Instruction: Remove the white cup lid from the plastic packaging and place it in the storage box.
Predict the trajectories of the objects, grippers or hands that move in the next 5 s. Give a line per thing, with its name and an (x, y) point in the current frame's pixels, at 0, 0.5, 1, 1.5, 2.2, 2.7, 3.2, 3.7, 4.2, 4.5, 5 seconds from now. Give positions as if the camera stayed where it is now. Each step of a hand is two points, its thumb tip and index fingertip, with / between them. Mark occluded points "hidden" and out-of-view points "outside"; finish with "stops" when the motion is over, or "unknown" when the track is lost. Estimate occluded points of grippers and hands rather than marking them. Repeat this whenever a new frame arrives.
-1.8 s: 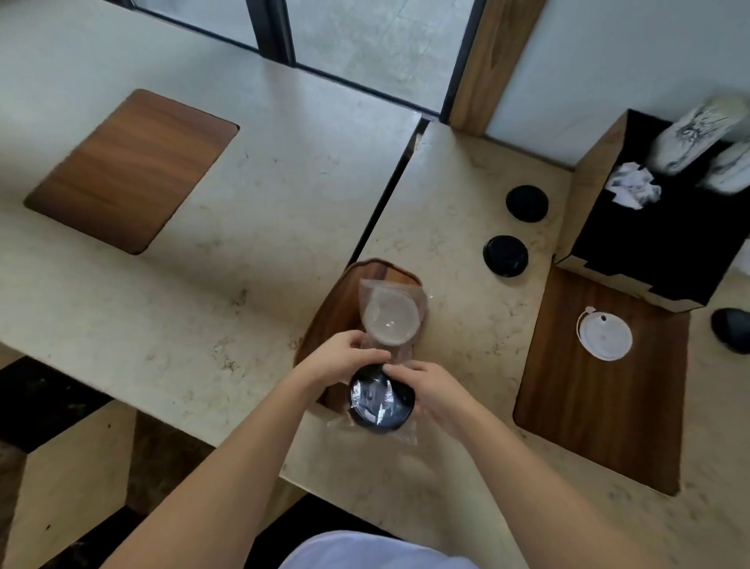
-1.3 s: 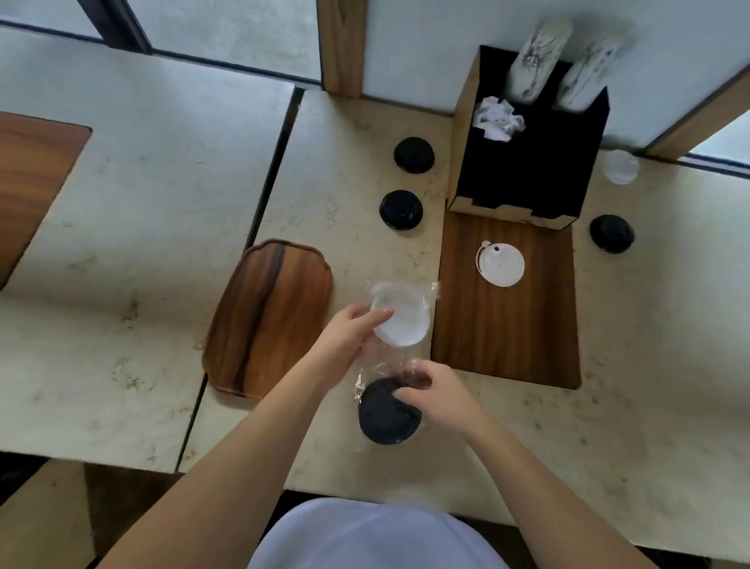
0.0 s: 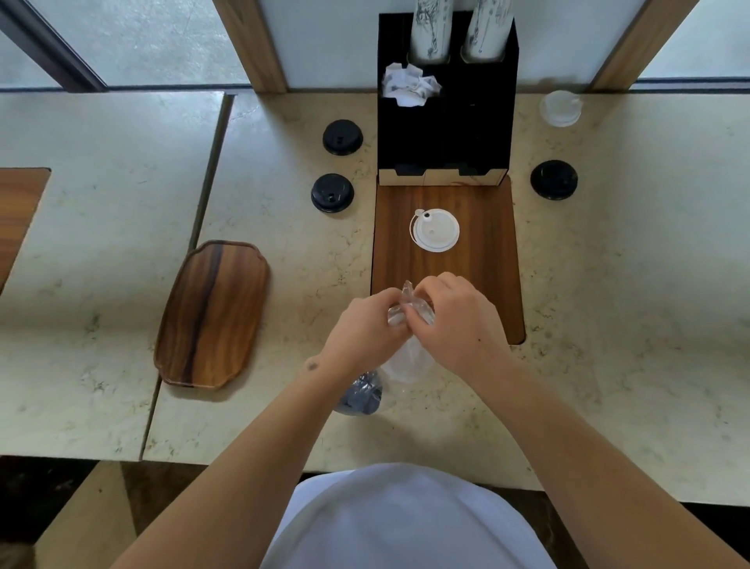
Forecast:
clear plastic bag: (390, 358) (387, 362) (383, 360) (397, 370) (402, 373) (395, 370) (393, 375) (399, 352) (388, 260) (395, 222) (389, 209)
white cup lid: (404, 354) (393, 366) (391, 359) (403, 370) (410, 373) (414, 360) (420, 350) (435, 327) (490, 227) (478, 190) (478, 176)
black cup lid: (360, 393) (342, 393) (345, 394) (362, 416) (363, 418) (364, 416) (362, 413) (366, 396) (360, 318) (375, 283) (371, 271)
left hand: (412, 312)/(411, 312) (402, 343)/(408, 337) (399, 334)/(395, 330) (399, 356)/(407, 347) (396, 380)/(417, 342) (393, 375)/(414, 325) (407, 374)/(408, 325) (367, 390)/(371, 358) (362, 303)/(359, 292) (373, 269)/(372, 260) (368, 256)/(366, 251)
right hand: (405, 302)/(418, 297) (441, 307)/(441, 314) (426, 344)/(430, 355) (449, 328)/(453, 337) (478, 332)/(493, 319) (438, 326)/(435, 325) (424, 332)/(423, 336) (440, 313)/(443, 311) (491, 235)/(497, 220) (489, 184)/(467, 174) (495, 148)/(483, 154)

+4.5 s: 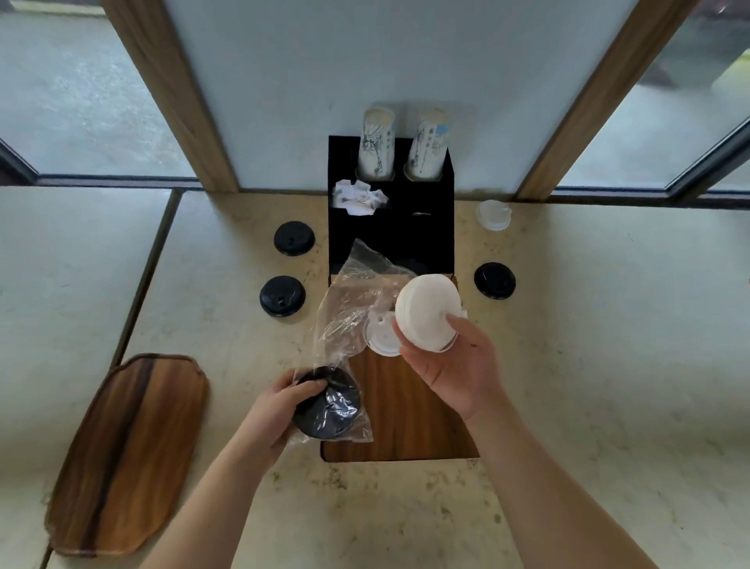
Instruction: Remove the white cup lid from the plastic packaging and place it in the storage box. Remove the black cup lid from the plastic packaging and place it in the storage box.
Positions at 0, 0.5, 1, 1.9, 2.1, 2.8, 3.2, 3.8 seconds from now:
clear plastic bag: (347, 334) (341, 320) (349, 315) (346, 308) (354, 315) (359, 405) (375, 440) (366, 412)
white cup lid: (428, 312) (427, 290) (410, 253) (415, 252) stops
black cup lid: (327, 402) (322, 387) (336, 376) (333, 369) (334, 383) (319, 450) (330, 475) (311, 409)
left hand: (325, 388)/(324, 375) (320, 373)/(317, 364) (330, 358)/(330, 352) (328, 357)/(328, 349) (334, 371)/(330, 355) (280, 399)/(303, 400) (306, 456)/(321, 469) (282, 365)/(301, 384)
right hand: (437, 315)/(416, 298) (440, 272)/(430, 270) (409, 258)/(413, 238) (434, 251)/(428, 240) (419, 292)/(408, 281) (411, 383)/(414, 395) (423, 393)/(425, 418) (420, 435)/(401, 435)

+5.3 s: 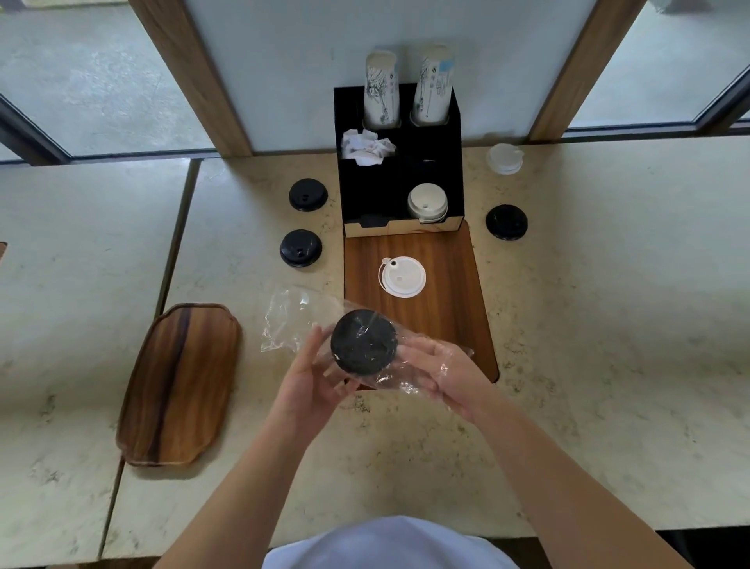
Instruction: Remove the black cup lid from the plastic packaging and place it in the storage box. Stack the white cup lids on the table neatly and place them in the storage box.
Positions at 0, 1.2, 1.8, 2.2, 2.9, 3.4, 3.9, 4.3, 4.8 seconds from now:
clear plastic bag: (352, 343) (306, 341) (323, 340) (323, 312) (320, 324) (329, 336) (316, 320) (329, 332) (362, 347)
black cup lid: (363, 341) (412, 326) (388, 263) (368, 195) (366, 206) (367, 212) (368, 206) stops
left hand: (328, 326)/(347, 331) (260, 339)/(281, 333) (261, 326)/(283, 319) (279, 283)/(288, 283) (280, 287)/(285, 288) (286, 300)/(292, 300) (278, 310)/(276, 310) (274, 346)/(271, 347) (286, 401)/(283, 400)
right hand: (402, 347)/(392, 342) (422, 328)/(418, 333) (390, 262)/(392, 262) (370, 203)/(376, 181) (365, 225)/(364, 185) (366, 226)/(361, 183) (370, 226)/(371, 225) (343, 333)/(340, 334) (372, 334)/(374, 338)

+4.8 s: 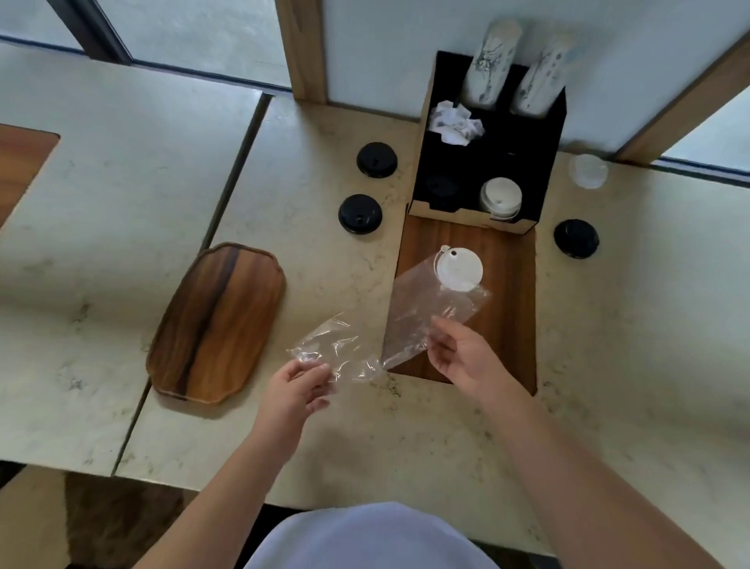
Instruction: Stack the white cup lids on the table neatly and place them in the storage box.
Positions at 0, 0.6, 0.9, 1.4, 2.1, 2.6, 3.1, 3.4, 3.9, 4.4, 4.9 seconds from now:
clear plastic bag: (393, 328) (420, 313) (322, 352) (295, 294) stops
white cup lid: (458, 269) (458, 269) (458, 269) (458, 269) (460, 270) (473, 255) (519, 182) (520, 154) (498, 178) (449, 215) (438, 284)
white cup lid: (588, 171) (588, 171) (588, 171) (588, 171) (588, 171) (588, 171) (588, 171) (585, 168) (575, 167) (513, 177) (461, 274)
left hand: (331, 368)/(325, 366) (367, 395)/(368, 395) (283, 415)/(286, 418) (259, 368)/(255, 361) (446, 269)/(442, 266) (475, 227)/(465, 233) (529, 162)/(527, 163) (524, 117)/(542, 135) (487, 141)/(517, 157) (458, 167)/(481, 186) (420, 232)/(478, 261)
right hand: (428, 322)/(426, 326) (466, 345)/(463, 341) (364, 323)/(364, 323) (379, 316)/(375, 319) (485, 271)/(496, 259) (492, 248)/(489, 264) (599, 180)/(600, 193) (572, 169)/(613, 173) (557, 168)/(597, 161) (494, 195)/(522, 151) (442, 310)/(465, 229)

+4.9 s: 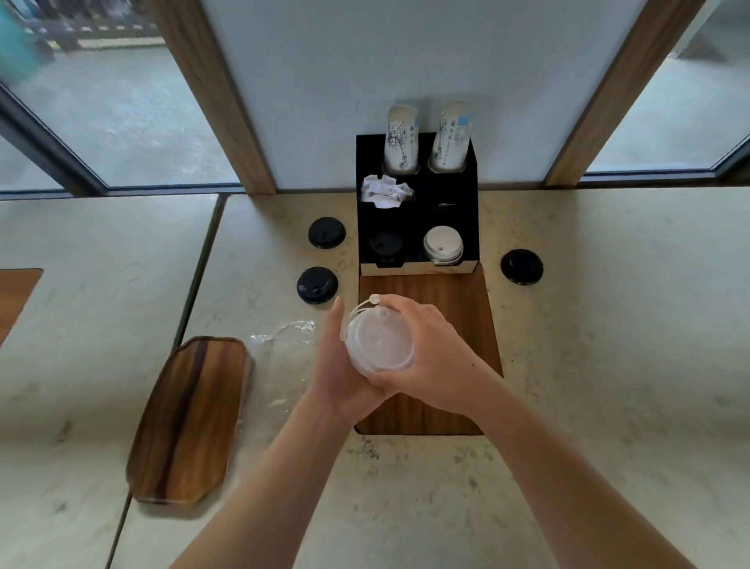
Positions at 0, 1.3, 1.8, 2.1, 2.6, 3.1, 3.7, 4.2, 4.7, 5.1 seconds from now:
white cup lid: (375, 345) (383, 345) (391, 329) (417, 303) (434, 263) (458, 268) (448, 236) stops
white cup lid: (380, 338) (386, 341) (391, 322) (417, 301) (435, 259) (458, 264) (448, 232) stops
left hand: (345, 303)/(404, 318) (363, 302)/(418, 318) (388, 300)/(407, 301) (416, 285)/(416, 281) (436, 256)/(428, 258) (439, 256)/(439, 254) (429, 234)/(430, 223) (447, 201)/(450, 223) (440, 233)/(434, 237) (440, 244)/(425, 233)
right hand: (364, 375)/(376, 296) (374, 378)/(384, 294) (415, 314)/(421, 303) (432, 296)/(438, 283) (459, 262)/(454, 259) (469, 246)/(464, 249) (468, 244)/(455, 242) (460, 251)/(451, 254) (457, 256)/(460, 257) (456, 264)/(453, 269)

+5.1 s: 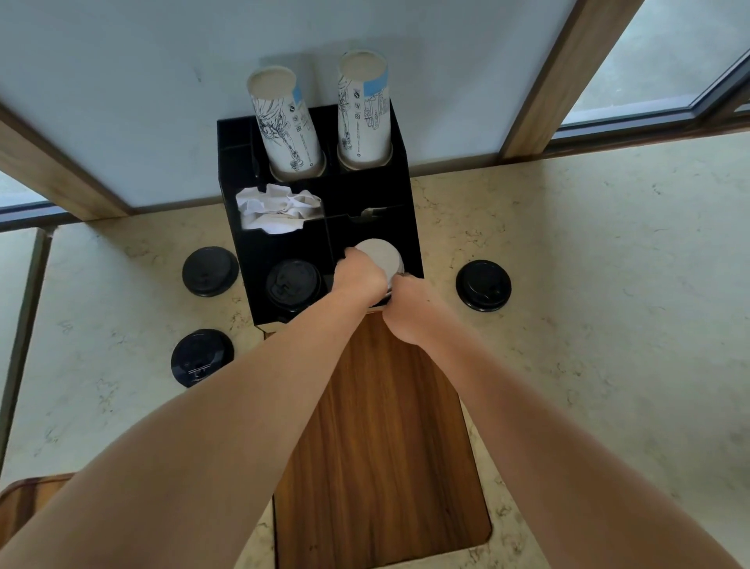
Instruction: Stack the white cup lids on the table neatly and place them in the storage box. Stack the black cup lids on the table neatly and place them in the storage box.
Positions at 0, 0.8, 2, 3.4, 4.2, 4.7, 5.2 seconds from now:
black cup lid: (483, 285) (483, 285) (465, 299) (129, 451) (128, 447) (113, 426) (110, 404)
black cup lid: (202, 357) (202, 357) (202, 357) (192, 361) (134, 435) (117, 416) (113, 395)
left hand: (371, 274)/(350, 256) (370, 286)/(363, 248) (433, 315)/(439, 330) (80, 434)/(128, 410) (91, 410)/(151, 405) (97, 390)/(132, 381) (74, 378)/(112, 353)
right hand: (397, 298)/(394, 305) (396, 300)/(390, 264) (447, 318)/(492, 270) (189, 391)/(198, 323) (117, 490)/(133, 392) (86, 437)/(129, 359) (183, 301)/(211, 248)

